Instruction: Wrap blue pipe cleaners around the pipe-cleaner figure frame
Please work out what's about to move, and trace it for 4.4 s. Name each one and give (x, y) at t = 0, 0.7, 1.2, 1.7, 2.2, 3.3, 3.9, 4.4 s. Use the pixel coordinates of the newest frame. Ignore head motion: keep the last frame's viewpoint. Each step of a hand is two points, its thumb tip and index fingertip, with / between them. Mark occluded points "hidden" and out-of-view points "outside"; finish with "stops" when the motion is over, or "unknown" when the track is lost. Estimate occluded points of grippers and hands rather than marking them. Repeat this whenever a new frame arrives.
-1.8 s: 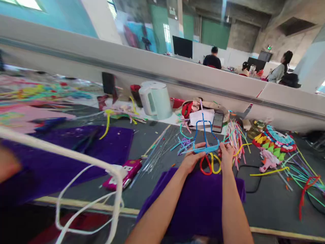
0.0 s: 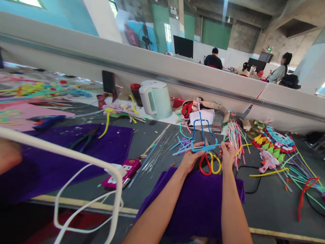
left hand: (205, 152)/(204, 143) (204, 152)/(203, 143) (204, 152)/(203, 143) (204, 152)/(203, 142) (205, 152)/(204, 146) (203, 149)/(202, 147) stops
right hand: (223, 143)/(222, 145) (224, 142)/(220, 145) (220, 143)/(219, 146) (223, 143)/(222, 145) (214, 145)/(214, 147) (215, 145)/(214, 148) (215, 145)/(217, 143) (212, 146)/(212, 146)

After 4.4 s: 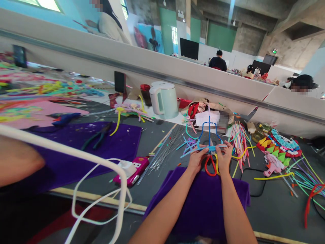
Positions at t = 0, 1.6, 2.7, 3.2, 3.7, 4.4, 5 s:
blue pipe-cleaner figure frame: (210, 138) (214, 144) (215, 144) (213, 144) (206, 136) (197, 137) (201, 139)
left hand: (209, 149)/(206, 147) (210, 158)/(210, 148) (214, 158)/(215, 157) (210, 153)/(211, 154) unknown
right hand: (218, 147)/(217, 147) (209, 154)/(204, 153) (214, 152)/(213, 152) (223, 147)/(221, 150) (214, 150)/(211, 152) (204, 154)/(202, 155) (214, 148)/(212, 150)

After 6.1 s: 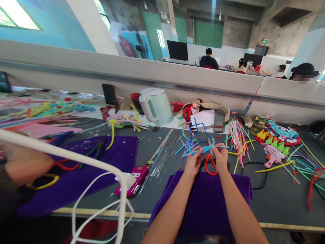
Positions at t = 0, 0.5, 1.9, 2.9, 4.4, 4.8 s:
blue pipe-cleaner figure frame: (201, 140) (200, 139) (206, 137) stops
left hand: (203, 150)/(199, 148) (204, 150)/(200, 148) (199, 147)/(199, 147) (198, 146)/(199, 146) stops
right hand: (213, 146)/(215, 147) (216, 146)/(216, 147) (218, 145)/(218, 147) (220, 144)/(220, 146) (217, 145)/(219, 145) (216, 146)/(218, 145)

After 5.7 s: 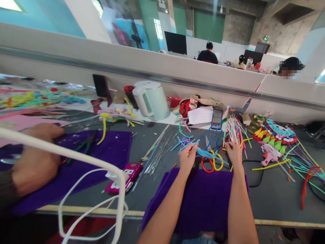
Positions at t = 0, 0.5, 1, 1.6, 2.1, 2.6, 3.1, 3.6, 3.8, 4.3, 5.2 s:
blue pipe-cleaner figure frame: (211, 142) (215, 147) (212, 142) (205, 136) (207, 136) (208, 135) (208, 136) (208, 135) (207, 135) (197, 136) (198, 135)
left hand: (198, 146)/(200, 147) (204, 150)/(205, 148) (198, 146)/(199, 147) (194, 145)/(195, 145) (197, 145)/(197, 145) (197, 145)/(197, 146) stops
right hand: (225, 143)/(225, 145) (225, 142)/(224, 150) (231, 139)/(227, 143) (209, 144)/(208, 146) (209, 145)/(209, 146) (209, 145)/(210, 144) (209, 145)/(210, 144) (209, 145)/(211, 144) (209, 145)/(209, 145) (203, 149)/(201, 148) (204, 148)/(203, 147)

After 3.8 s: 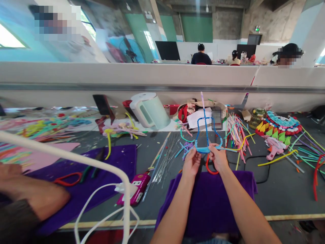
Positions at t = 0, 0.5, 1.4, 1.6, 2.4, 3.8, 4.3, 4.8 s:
blue pipe-cleaner figure frame: (207, 137) (197, 139) (198, 138) (206, 137) (208, 138) (191, 146) (206, 138) (204, 136)
right hand: (210, 147)/(210, 146) (204, 151)/(203, 150) (205, 150)/(204, 149) (210, 146)/(209, 147) (211, 146)/(212, 146) (202, 155)/(198, 152) (211, 147)/(211, 147) (209, 148)/(208, 148)

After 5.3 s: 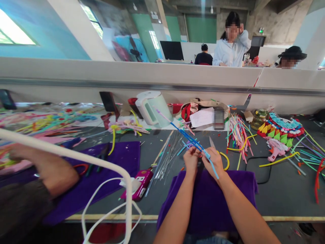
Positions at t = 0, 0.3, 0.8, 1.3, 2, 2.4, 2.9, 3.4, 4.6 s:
blue pipe-cleaner figure frame: (194, 143) (197, 139) (207, 137) (210, 137) (209, 138) (211, 139) (212, 139) (210, 138) (204, 141)
left hand: (201, 148)/(200, 149) (200, 148)/(199, 148) (199, 147)/(198, 147) (198, 145)/(202, 147) (206, 152)/(205, 152) (208, 152)/(207, 152) (208, 152)/(207, 153) (207, 152)/(207, 150) (208, 152)/(207, 149)
right hand: (204, 155)/(199, 155) (206, 151)/(204, 150) (212, 146)/(212, 146) (214, 145)/(214, 145) (218, 147)/(217, 146) (223, 146)/(222, 150) (223, 146)/(223, 149) (221, 147)/(222, 148) (217, 150)/(216, 152)

